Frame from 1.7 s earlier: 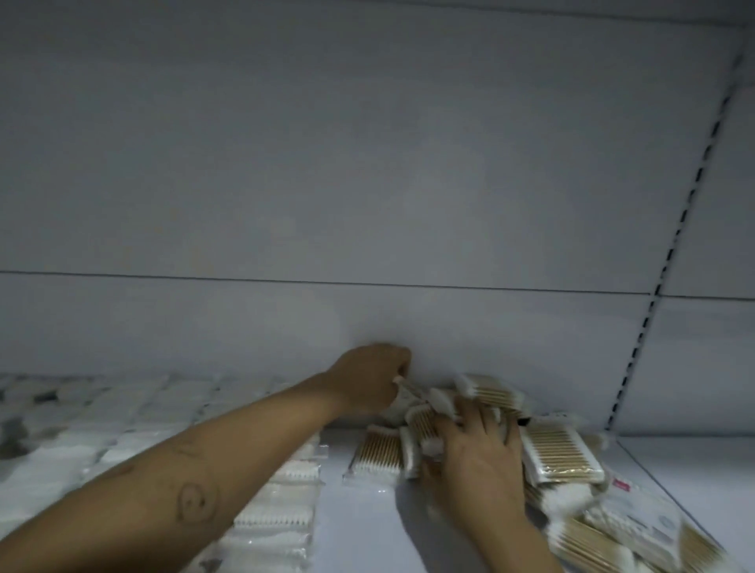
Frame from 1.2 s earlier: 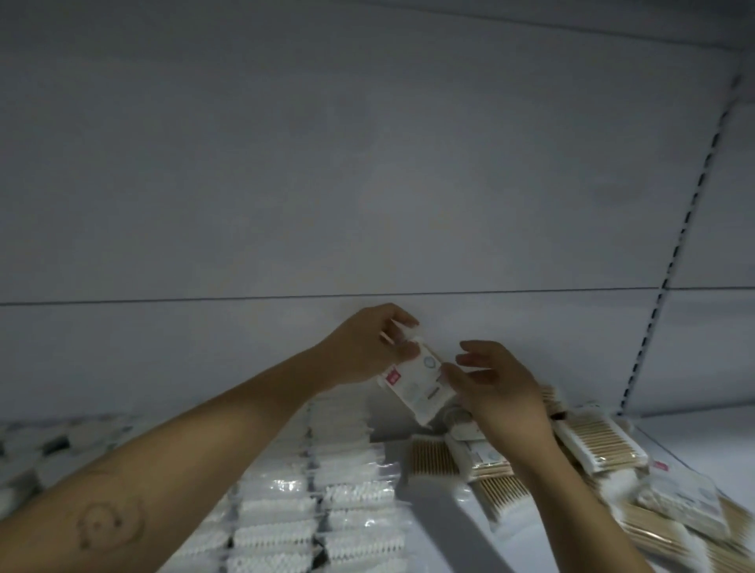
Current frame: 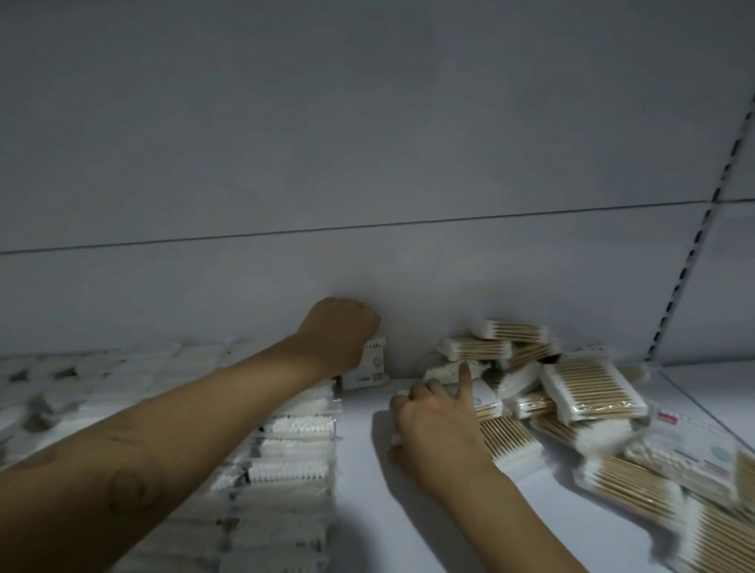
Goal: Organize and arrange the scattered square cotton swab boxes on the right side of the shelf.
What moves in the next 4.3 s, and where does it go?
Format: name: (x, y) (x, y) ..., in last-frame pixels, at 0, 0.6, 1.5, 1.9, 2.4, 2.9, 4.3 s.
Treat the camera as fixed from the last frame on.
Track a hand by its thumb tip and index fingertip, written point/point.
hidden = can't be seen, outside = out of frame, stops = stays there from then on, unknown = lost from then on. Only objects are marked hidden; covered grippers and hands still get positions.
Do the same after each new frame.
square cotton swab pack: (484, 399) (484, 399) (455, 393) (453, 366) (449, 371) (448, 373) (372, 375)
square cotton swab pack: (406, 407) (406, 407) hidden hidden hidden hidden (429, 427)
left hand: (353, 336)/(361, 331) (372, 357)/(382, 315) (467, 402)/(434, 363) (461, 400)/(425, 365) (473, 400)/(457, 372) (444, 394)/(447, 368) (366, 348)/(376, 339)
right hand: (395, 428)/(398, 394) (471, 345)/(468, 334) (478, 417)/(478, 383) (485, 357)/(485, 372) (494, 338)/(464, 354) (487, 350)/(471, 351) (432, 459)/(431, 414)

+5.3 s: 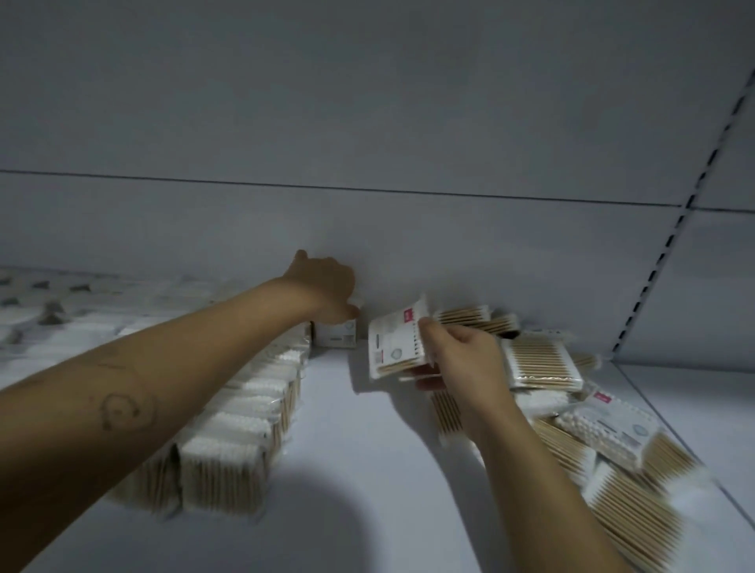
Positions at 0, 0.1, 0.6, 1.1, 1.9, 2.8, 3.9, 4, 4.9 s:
square cotton swab pack: (399, 339) (405, 333) (378, 342) (345, 335) (347, 334) (334, 338) (334, 338) (334, 338) hidden
square cotton swab pack: (447, 413) (447, 413) (447, 413) (447, 413) (447, 413) (443, 418) (379, 389) (375, 378) (332, 346)
left hand: (357, 307)/(343, 290) (371, 303)/(368, 280) (392, 324)/(408, 296) (350, 315)/(358, 298) (352, 337)/(355, 300) (450, 440)/(440, 414) (364, 412)/(350, 380) (358, 414)/(352, 386) (358, 413)/(361, 385)
right hand: (420, 320)/(408, 343) (428, 318)/(414, 333) (421, 302)/(396, 322) (398, 347)/(404, 325) (427, 331)/(431, 316) (436, 376)/(426, 361) (400, 378)/(399, 370) (391, 362)/(391, 356) (362, 327)/(360, 293)

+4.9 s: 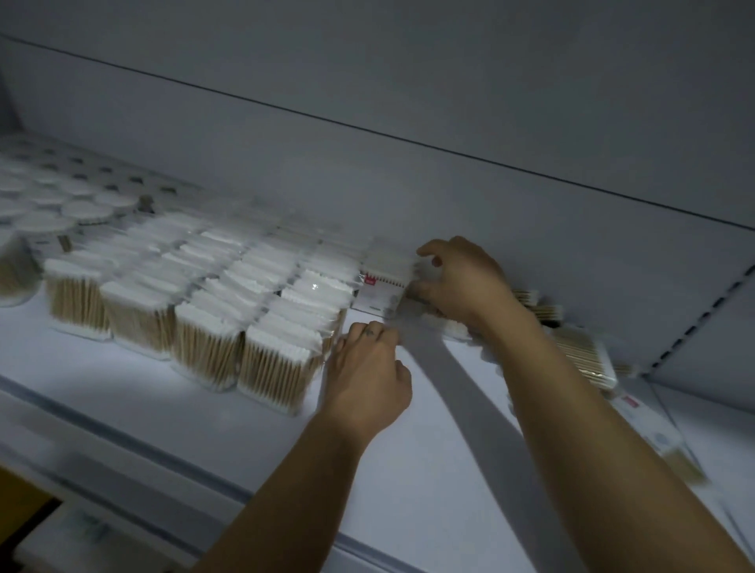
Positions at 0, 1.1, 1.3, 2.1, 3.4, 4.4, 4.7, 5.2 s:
square cotton swab pack: (583, 357) (560, 337) (543, 332) (423, 307) (379, 303) (379, 303) hidden hidden
square cotton swab pack: hidden hidden hidden hidden (544, 360) (434, 311) (376, 311) (380, 313)
square cotton swab pack: (570, 436) (570, 436) (570, 436) (570, 436) (570, 436) (570, 436) (564, 433) (553, 430)
left hand: (394, 355)/(400, 333) (483, 386)/(485, 366) (507, 375)/(491, 333) (426, 353)/(417, 345) (492, 393)/(499, 372) (412, 359)/(406, 350) (408, 359)/(399, 341) (506, 416)/(517, 394)
right hand: (414, 281)/(418, 250) (557, 346)/(560, 319) (555, 326)/(539, 324) (435, 308)/(450, 293) (545, 380)/(543, 359) (442, 299)/(448, 285) (382, 292)/(384, 278) (534, 397)/(541, 387)

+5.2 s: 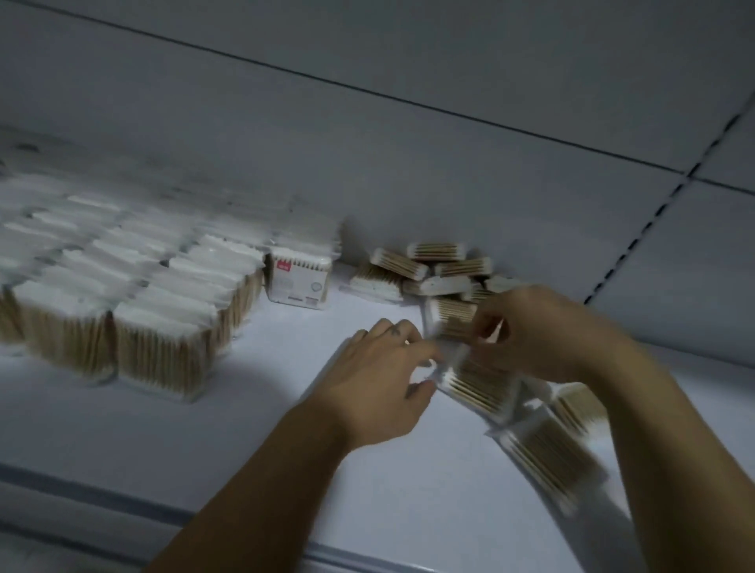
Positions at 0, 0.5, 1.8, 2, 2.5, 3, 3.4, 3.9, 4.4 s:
square cotton swab pack: (479, 383) (470, 353) (285, 290) (285, 289) (292, 297) (292, 297) (292, 297) hidden hidden
square cotton swab pack: (552, 457) (552, 457) (552, 457) (552, 457) (552, 457) (536, 458) (479, 391) (291, 297) (283, 311)
left hand: (433, 375)/(445, 351) (442, 371)/(431, 312) (325, 371)/(306, 358) (324, 371)/(303, 360) (435, 431)/(427, 383) (517, 491)/(526, 407) (439, 388)/(423, 359) (323, 386)/(293, 369) (325, 386)/(297, 363)
right hand: (460, 352)/(467, 341) (479, 329)/(470, 329) (285, 265)/(289, 257) (288, 272)/(284, 251) (512, 383)/(506, 351) (530, 510)/(532, 439) (489, 398)/(495, 360) (298, 284)/(306, 268) (305, 300)/(315, 239)

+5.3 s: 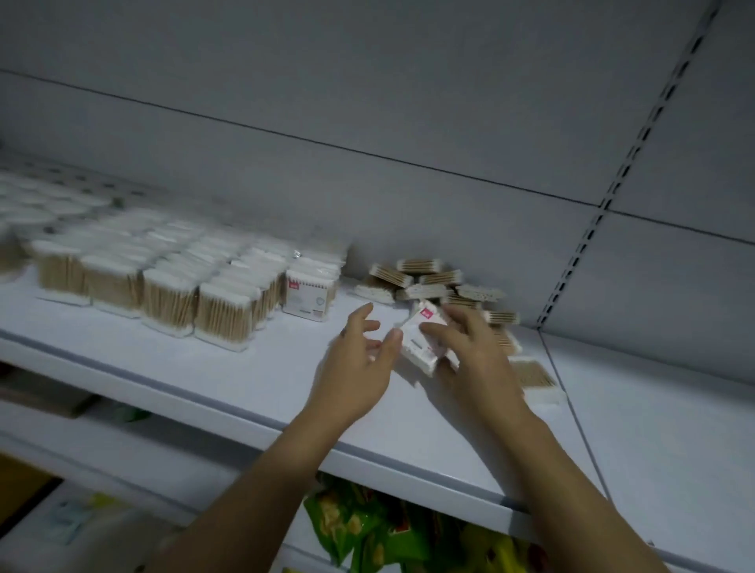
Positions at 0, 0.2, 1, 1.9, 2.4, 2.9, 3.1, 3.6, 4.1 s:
square cotton swab pack: (426, 336) (369, 338) (300, 299) (301, 302) (301, 302) (301, 302) (301, 302) hidden hidden
square cotton swab pack: (534, 379) (534, 379) (534, 379) (498, 371) (459, 371) (397, 353) (354, 331) (294, 305) (293, 310)
left hand: (402, 327)/(382, 306) (357, 336)/(354, 313) (307, 344)/(304, 327) (432, 371)/(431, 347) (434, 369)/(434, 351) (393, 341)/(391, 333) (343, 338)/(328, 303) (299, 348)/(294, 316) (310, 349)/(308, 318)
right hand: (432, 359)/(425, 327) (393, 354)/(383, 301) (305, 295)/(314, 276) (489, 381)/(505, 358) (465, 371)/(449, 366) (403, 353)/(410, 342) (361, 333)/(367, 304) (304, 312)/(319, 293) (382, 321)/(391, 290)

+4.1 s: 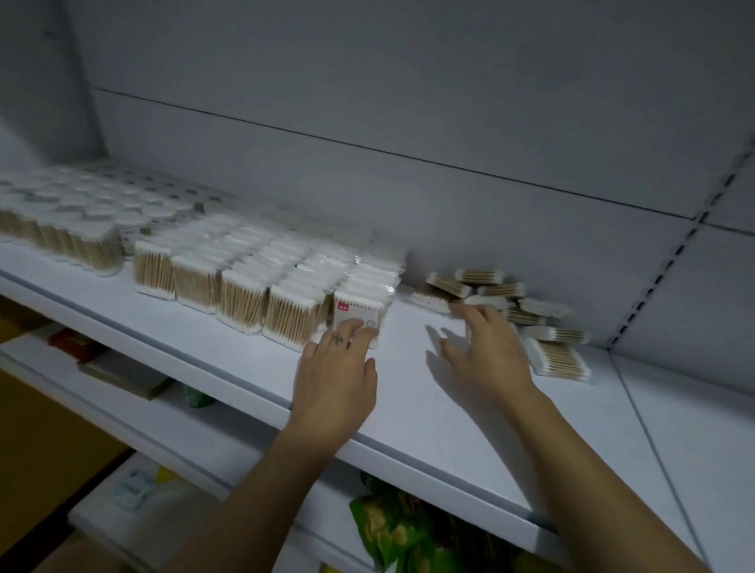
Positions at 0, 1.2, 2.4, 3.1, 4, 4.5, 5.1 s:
square cotton swab pack: hidden (426, 354) (351, 317) (351, 328) hidden hidden hidden
square cotton swab pack: hidden hidden hidden (451, 374) (354, 326) (338, 326) (335, 332)
left hand: (371, 356)/(370, 326) (413, 360)/(395, 325) (373, 360)/(366, 332) (441, 377)/(432, 338) (342, 369)/(343, 355) (356, 357)/(350, 355) (465, 322)/(446, 297)
right hand: (442, 333)/(453, 301) (427, 362)/(432, 331) (403, 312)/(402, 282) (472, 375)/(472, 359) (351, 326)/(348, 305) (391, 308)/(395, 280) (502, 326)/(502, 312)

